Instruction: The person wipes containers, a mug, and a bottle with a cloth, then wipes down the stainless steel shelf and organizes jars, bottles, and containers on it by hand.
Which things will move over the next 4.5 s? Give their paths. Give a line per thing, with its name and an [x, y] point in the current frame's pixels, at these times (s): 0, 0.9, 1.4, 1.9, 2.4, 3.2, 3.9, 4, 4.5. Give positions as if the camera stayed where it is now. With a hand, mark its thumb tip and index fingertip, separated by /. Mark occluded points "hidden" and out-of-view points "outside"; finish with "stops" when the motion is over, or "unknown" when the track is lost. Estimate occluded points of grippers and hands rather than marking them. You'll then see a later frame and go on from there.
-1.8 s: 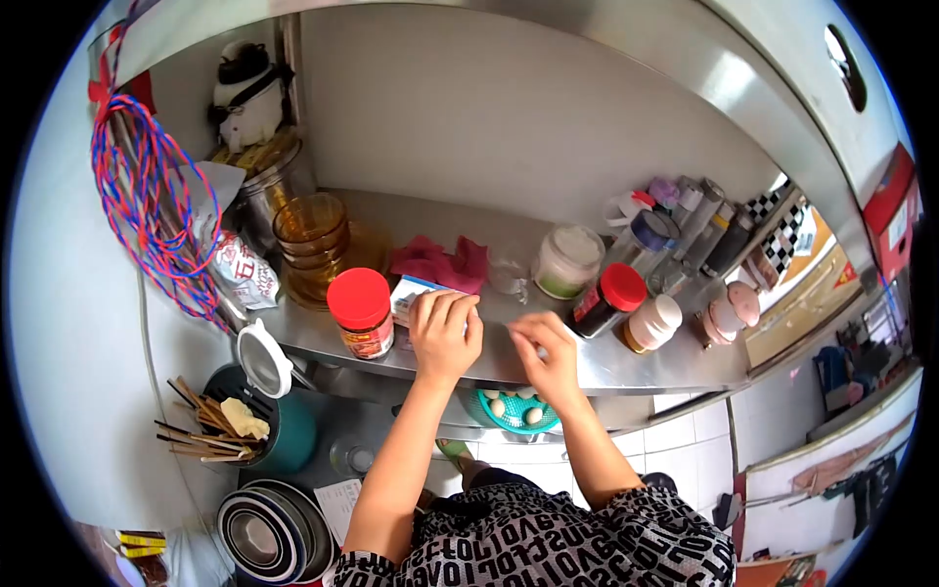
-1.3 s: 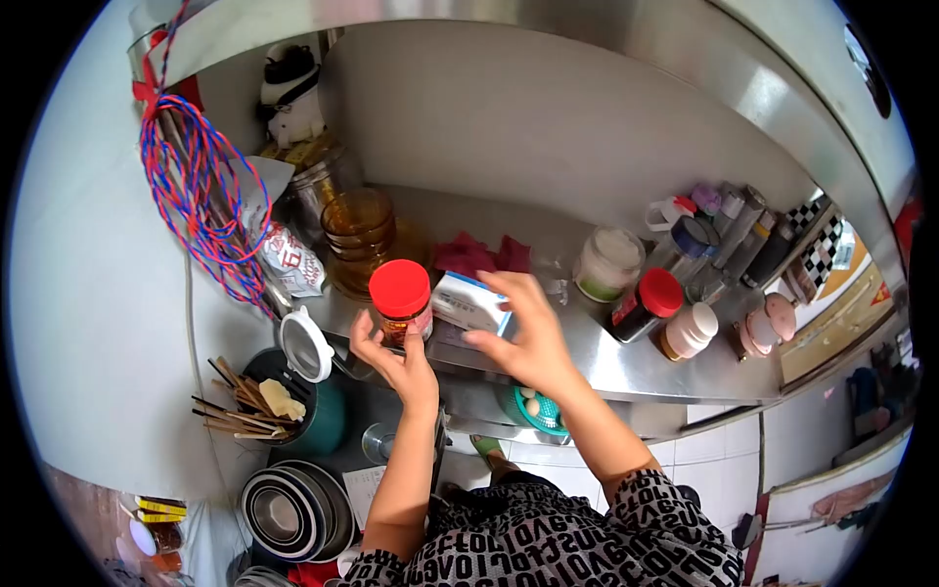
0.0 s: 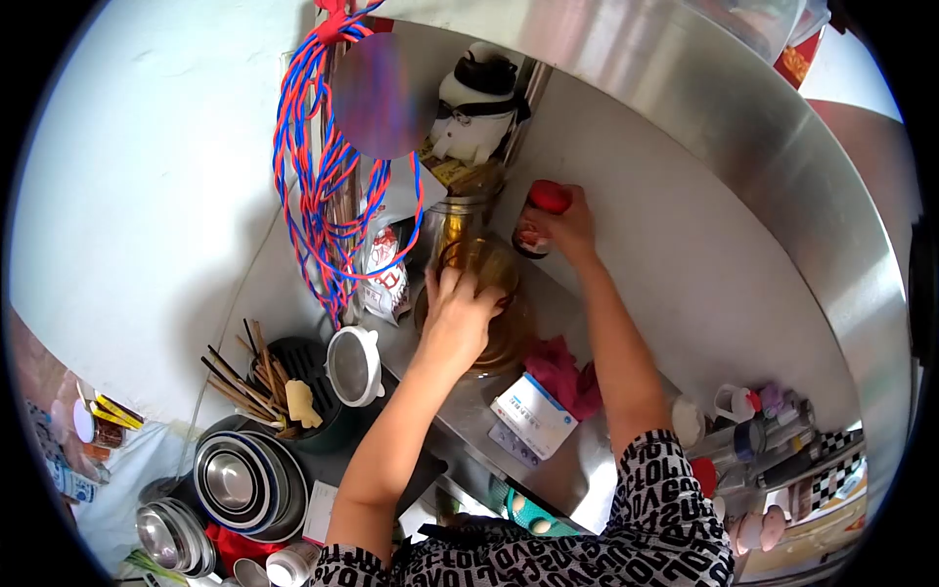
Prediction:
red-lidded jar of dark sauce: [703, 477] [703, 477] [703, 477] [680, 489] [620, 269] [540, 165] [549, 172] stops
left hand: [495, 310]/[495, 293] [561, 378]/[572, 367] [635, 467]/[648, 462] [621, 453]/[632, 448] [555, 399]/[564, 392] [508, 381]/[514, 374] [587, 435]/[598, 427] [603, 442]/[615, 434] [630, 444]/[636, 410]
right hand: [529, 212]/[558, 190] [547, 256]/[580, 234] [694, 494]/[732, 495] [660, 492]/[710, 476] [606, 266]/[654, 240] [524, 161]/[581, 142] [631, 355]/[651, 336] [664, 418]/[683, 404] [658, 426]/[700, 411]

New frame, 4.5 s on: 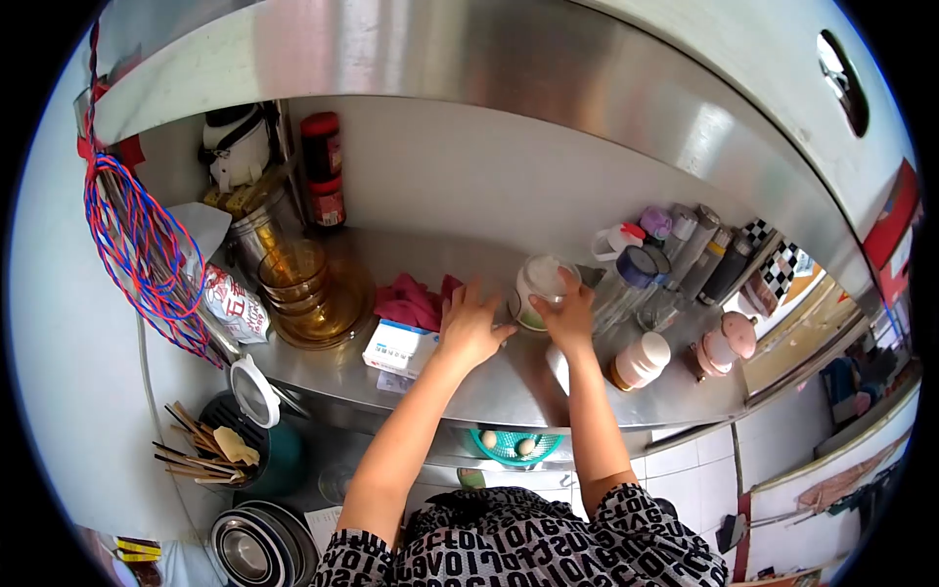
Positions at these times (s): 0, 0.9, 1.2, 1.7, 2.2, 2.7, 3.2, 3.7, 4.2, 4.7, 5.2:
white-lidded jar with green label: [544, 292] [373, 215] [359, 212] stops
clear bottle with blue lid: [624, 286] [624, 286] [624, 286] [624, 286] [613, 291] [577, 262] [546, 216] stops
clear bottle with blue lid: hidden hidden hidden hidden hidden [648, 276] [648, 276] [648, 276] [635, 285] [582, 235] [573, 227]
left hand: [511, 331]/[498, 298] [462, 350]/[456, 322] [407, 352]/[403, 332] [421, 355]/[423, 342] [517, 350]/[523, 341] [490, 339]/[495, 331] [474, 339]/[478, 329] [517, 347]/[522, 337] [540, 357]/[547, 349] [512, 353]/[518, 344] [515, 350]/[520, 341]
right hand: [534, 301]/[568, 266] [357, 223]/[382, 185] [338, 219]/[370, 179] [411, 235]/[422, 217] [612, 275]/[643, 252] [573, 251]/[592, 213] [532, 199]/[556, 174] [620, 217]/[638, 198] [629, 286]/[633, 246] [579, 230]/[586, 199] [569, 214]/[578, 187]

